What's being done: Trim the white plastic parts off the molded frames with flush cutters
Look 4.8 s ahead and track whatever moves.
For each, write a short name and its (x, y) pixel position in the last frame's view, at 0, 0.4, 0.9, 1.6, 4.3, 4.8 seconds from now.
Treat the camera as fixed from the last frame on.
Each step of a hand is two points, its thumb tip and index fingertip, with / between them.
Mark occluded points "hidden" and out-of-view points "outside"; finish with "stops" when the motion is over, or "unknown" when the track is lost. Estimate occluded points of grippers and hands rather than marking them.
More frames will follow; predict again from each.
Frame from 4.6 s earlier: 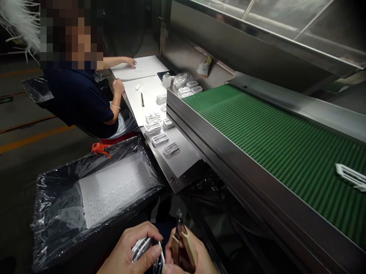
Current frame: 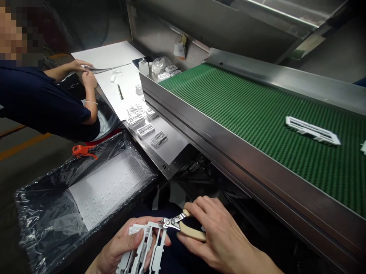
flush cutters with beige handles: (183, 224) (180, 223) (190, 205) (188, 195) outside (192, 206)
white slotted plastic frame: (313, 131) (313, 131) (313, 131) (313, 131) (316, 102) (177, 220)
left hand: (146, 230)/(161, 221) (149, 227)/(164, 220) (148, 221)/(165, 213) (150, 217)/(161, 204) unknown
right hand: (184, 234)/(184, 217) (181, 232)/(186, 219) (185, 211)/(195, 215) (183, 199)/(187, 202) (364, 103)/(361, 105) (172, 235)/(181, 221)

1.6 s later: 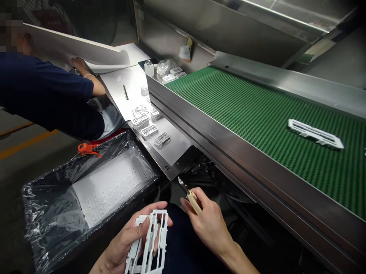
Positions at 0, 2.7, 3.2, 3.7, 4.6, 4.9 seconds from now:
flush cutters with beige handles: (191, 197) outside (195, 208) (183, 226) (192, 238) (194, 237)
stack of white plastic frames: (145, 244) hidden hidden (137, 236) (149, 228) (154, 226)
white slotted plastic frame: (316, 134) (324, 110) (180, 221) (165, 243) (165, 245) (167, 246)
right hand: (186, 201)/(190, 204) outside (176, 236)/(185, 222) (161, 270)/(172, 236) (210, 249)/(197, 230) (214, 253)/(196, 225)

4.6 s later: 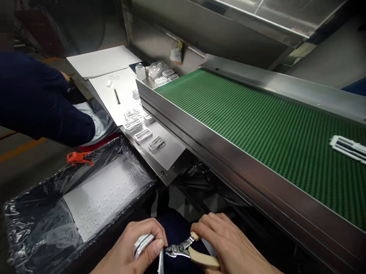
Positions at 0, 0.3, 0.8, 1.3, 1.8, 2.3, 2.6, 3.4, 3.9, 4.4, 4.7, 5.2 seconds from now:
flush cutters with beige handles: (190, 250) (192, 249) (197, 254) (198, 257) (207, 235) (195, 234) (195, 239) (200, 231) (196, 235) (196, 228) (178, 232) (181, 236)
stack of white plastic frames: (144, 245) (149, 242) (156, 240) (159, 241) (160, 240) (151, 250) (149, 254) (151, 258) (151, 254) (152, 250) (151, 249) (150, 247)
white slotted plastic frame: (161, 260) (164, 262) (170, 265) (172, 269) (172, 250) (168, 252) (168, 257) (168, 259) (168, 256) (168, 251) (165, 239) (167, 228)
left hand: (166, 238)/(164, 250) (172, 237)/(166, 251) (176, 241)/(171, 250) (179, 242)/(172, 253) (181, 272)/(176, 236) (162, 232)/(177, 227) (161, 239)/(176, 231) (162, 237)/(176, 233) (164, 232)/(178, 231) (163, 228)/(175, 223) (164, 212)/(167, 209) (162, 205)/(161, 213)
right hand: (208, 260)/(195, 240) (212, 264)/(193, 235) outside/(202, 245) (221, 265)/(211, 260) (200, 238)/(211, 253) (203, 245)/(194, 223) (207, 247)/(195, 227) (202, 235)/(207, 239) (206, 244)/(200, 234) (194, 234)/(198, 235) (164, 261)/(170, 233) (173, 243)/(177, 235)

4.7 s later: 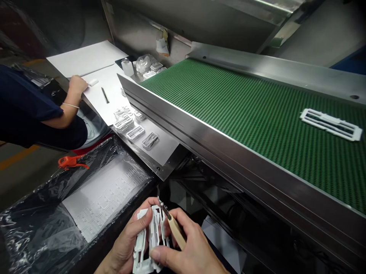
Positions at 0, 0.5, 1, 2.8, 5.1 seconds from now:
flush cutters with beige handles: (172, 225) (176, 228) (175, 228) (177, 212) (169, 233)
stack of white plastic frames: (144, 244) (143, 241) (144, 237) (153, 226) (124, 237)
white slotted plastic frame: (158, 232) (160, 222) (157, 214) (167, 203) hidden
white slotted plastic frame: (331, 125) (331, 125) (331, 125) (331, 125) (150, 244)
left hand: (156, 207)/(159, 204) (154, 200)/(154, 208) (154, 196)/(155, 205) (156, 192)/(161, 195) (145, 244)/(151, 251)
right hand: (159, 253)/(163, 226) (167, 235)/(171, 228) (173, 236)/(179, 216) (177, 214)/(169, 202) (154, 262)/(159, 243)

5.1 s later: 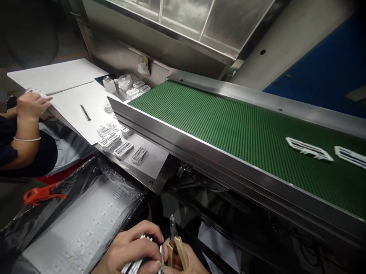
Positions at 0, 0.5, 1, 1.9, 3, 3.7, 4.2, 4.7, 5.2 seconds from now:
flush cutters with beige handles: (176, 244) (191, 249) (188, 257) (206, 258) (211, 227) (222, 247) (227, 233) (221, 242) (217, 245)
stack of white plastic frames: (136, 260) (146, 270) (151, 260) (159, 256) (169, 254) (175, 261) (176, 258) (177, 255) (174, 262)
white slotted plastic frame: (162, 259) outside (170, 272) outside (184, 265) (193, 265) (189, 263) (185, 261) (182, 269)
left hand: (158, 260)/(165, 264) (169, 259)/outside (172, 248)/(171, 267) (182, 254)/(174, 266) outside/(184, 252) outside/(200, 258) unknown
right hand: outside/(166, 259) outside/(172, 260) outside/(175, 265) outside/(201, 243) (204, 240)/(218, 248) (221, 263)/(211, 240) (227, 250)/(218, 228) (220, 258)/(207, 235) (223, 263)/(208, 244)

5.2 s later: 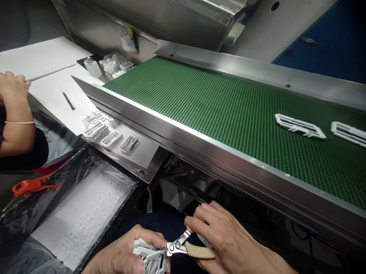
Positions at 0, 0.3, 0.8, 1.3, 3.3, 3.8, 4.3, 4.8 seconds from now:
flush cutters with beige handles: (188, 246) (187, 245) (184, 220) (183, 200) (132, 160) (128, 158) stops
stack of white plastic frames: (148, 256) (147, 257) (140, 255) (134, 249) (100, 224) (96, 197) (102, 185) (99, 196)
white slotted plastic frame: (158, 261) (158, 262) (152, 253) (149, 243) hidden hidden hidden hidden
left hand: (139, 271)/(162, 246) (139, 272)/(162, 245) (140, 248)/(166, 236) (142, 220)/(155, 212) (95, 202)/(105, 203) (78, 179)/(99, 169) (103, 189)/(100, 180) (101, 201)/(99, 191)
right hand: (203, 255)/(189, 236) (204, 247)/(194, 239) (175, 228)/(186, 234) (177, 203)/(180, 206) (129, 166)/(138, 160) (88, 194)/(94, 194) (98, 187)/(101, 184) (93, 200)/(96, 198)

